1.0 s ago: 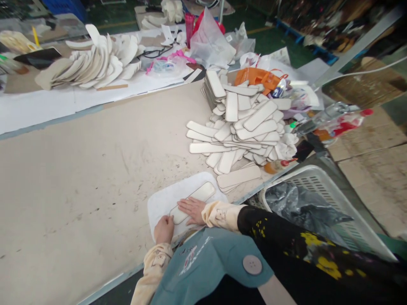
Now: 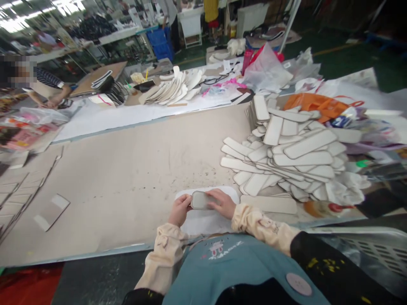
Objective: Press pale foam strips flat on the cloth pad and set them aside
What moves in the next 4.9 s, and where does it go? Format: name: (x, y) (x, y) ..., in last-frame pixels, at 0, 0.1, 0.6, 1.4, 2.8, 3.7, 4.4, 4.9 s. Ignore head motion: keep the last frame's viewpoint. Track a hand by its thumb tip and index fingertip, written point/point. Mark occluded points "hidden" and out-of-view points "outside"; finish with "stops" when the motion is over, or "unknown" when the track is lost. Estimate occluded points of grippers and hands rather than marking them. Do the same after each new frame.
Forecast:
pale foam strip: (203, 200) (205, 200) (225, 216) (240, 181) (202, 200) stops
beige dark-edged backing strip: (202, 201) (203, 201) (225, 217) (206, 200) (203, 201) stops
left hand: (193, 197)/(191, 202) (197, 196)/(196, 201) (211, 195)/(210, 201) (184, 204)/(185, 210) (184, 207)/(183, 207) stops
right hand: (210, 205)/(206, 195) (208, 204)/(203, 194) (214, 203)/(213, 199) (271, 188)/(278, 181) (224, 196)/(227, 196) stops

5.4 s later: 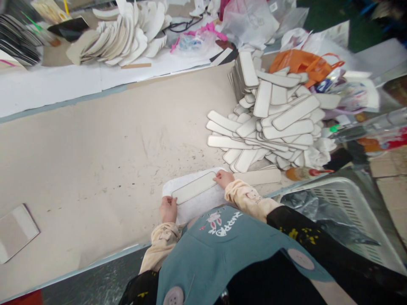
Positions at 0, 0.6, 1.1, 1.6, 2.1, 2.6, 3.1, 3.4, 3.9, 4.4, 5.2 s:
left hand: (175, 198)/(172, 199) (174, 198)/(172, 200) (173, 198)/(170, 199) (175, 198)/(173, 201) (175, 197)/(173, 201) (176, 197)/(173, 201) (174, 202)/(173, 197) (208, 201)/(204, 187) (187, 203)/(182, 190) (187, 203)/(183, 190) (190, 203)/(194, 206)
right hand: (214, 179)/(217, 178) (214, 179)/(217, 177) (214, 179)/(217, 178) (214, 179)/(217, 178) (214, 177)/(217, 174) (193, 200)/(189, 183) (208, 193)/(207, 178) (207, 193)/(207, 178) (201, 197)/(199, 180) (207, 194)/(205, 178) (211, 187)/(213, 186)

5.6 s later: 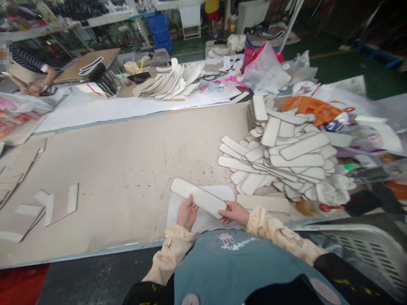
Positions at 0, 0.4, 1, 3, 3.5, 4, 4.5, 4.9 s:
pale foam strip: (199, 197) (211, 191) (291, 133) stops
beige dark-edged backing strip: (199, 198) (211, 191) (291, 133) stops
beige dark-edged backing strip: (263, 202) (263, 202) (263, 202) hidden (196, 212) (204, 206) (207, 210) (209, 207)
pale foam strip: hidden hidden hidden hidden hidden (97, 294) (185, 237) (209, 210)
left hand: (192, 196)/(193, 193) (207, 189)/(209, 188) (199, 202)/(201, 199) unknown
right hand: (218, 212)/(219, 210) (235, 204)/(235, 211) (283, 164)/(285, 161) unknown

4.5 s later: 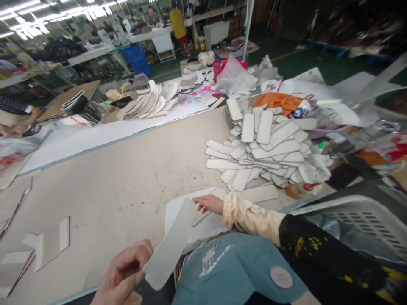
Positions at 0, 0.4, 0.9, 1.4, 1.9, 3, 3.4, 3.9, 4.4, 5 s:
beige dark-edged backing strip: (200, 215) (203, 212) (206, 209) stops
pale foam strip: (172, 243) (199, 216) (205, 207) stops
left hand: (141, 276)/(141, 282) (176, 231)/(174, 237) (186, 217)/(185, 221) (188, 218)/(188, 221) stops
right hand: (195, 201)/(192, 204) (221, 199)/(221, 200) (224, 195)/(226, 197) (224, 194)/(227, 197) (223, 194)/(227, 197) (223, 194)/(227, 197) (223, 193)/(227, 197) (223, 193)/(227, 197) (223, 193)/(228, 196) (201, 223)/(196, 209)

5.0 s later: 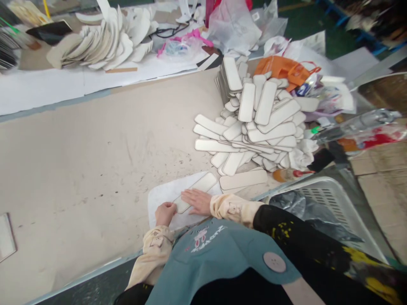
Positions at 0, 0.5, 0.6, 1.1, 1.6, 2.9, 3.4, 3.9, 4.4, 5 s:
beige dark-edged backing strip: (195, 193) (195, 193) (195, 193) (195, 193) (195, 193) (195, 193) (195, 193) (192, 188) (184, 190) (203, 195)
pale foam strip: (195, 192) (193, 194) (193, 194) (193, 194) (193, 194) (193, 194) (193, 194) (191, 188) (183, 188) (201, 191)
left hand: (174, 206)/(175, 209) (174, 207)/(175, 209) (171, 209)/(172, 210) (208, 200)/(199, 186) (188, 211)/(180, 199) (204, 200)/(202, 187) (199, 205)/(194, 192) (192, 202)/(192, 200) (192, 188)/(188, 184) (166, 183)/(168, 178)
right hand: (190, 212)/(184, 197) (204, 193)/(200, 180) (204, 193)/(200, 180) (204, 193)/(200, 179) (198, 200)/(194, 182) (205, 193)/(203, 177) (203, 195)/(198, 181) (198, 191)/(201, 190) (204, 198)/(202, 194) (226, 205)/(222, 202)

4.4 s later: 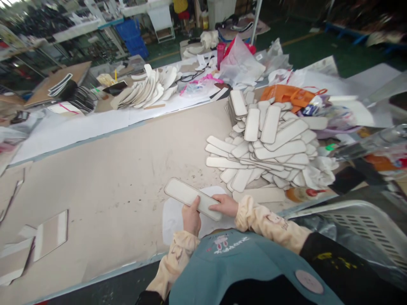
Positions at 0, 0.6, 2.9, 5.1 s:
beige dark-edged backing strip: (193, 200) (209, 205) (197, 204) (210, 194)
pale foam strip: (193, 199) (209, 204) (198, 203) (210, 194)
left hand: (199, 198)/(197, 194) (179, 192)/(181, 188) (202, 208)/(202, 196) unknown
right hand: (210, 208)/(209, 205) (230, 217)/(228, 215) unknown

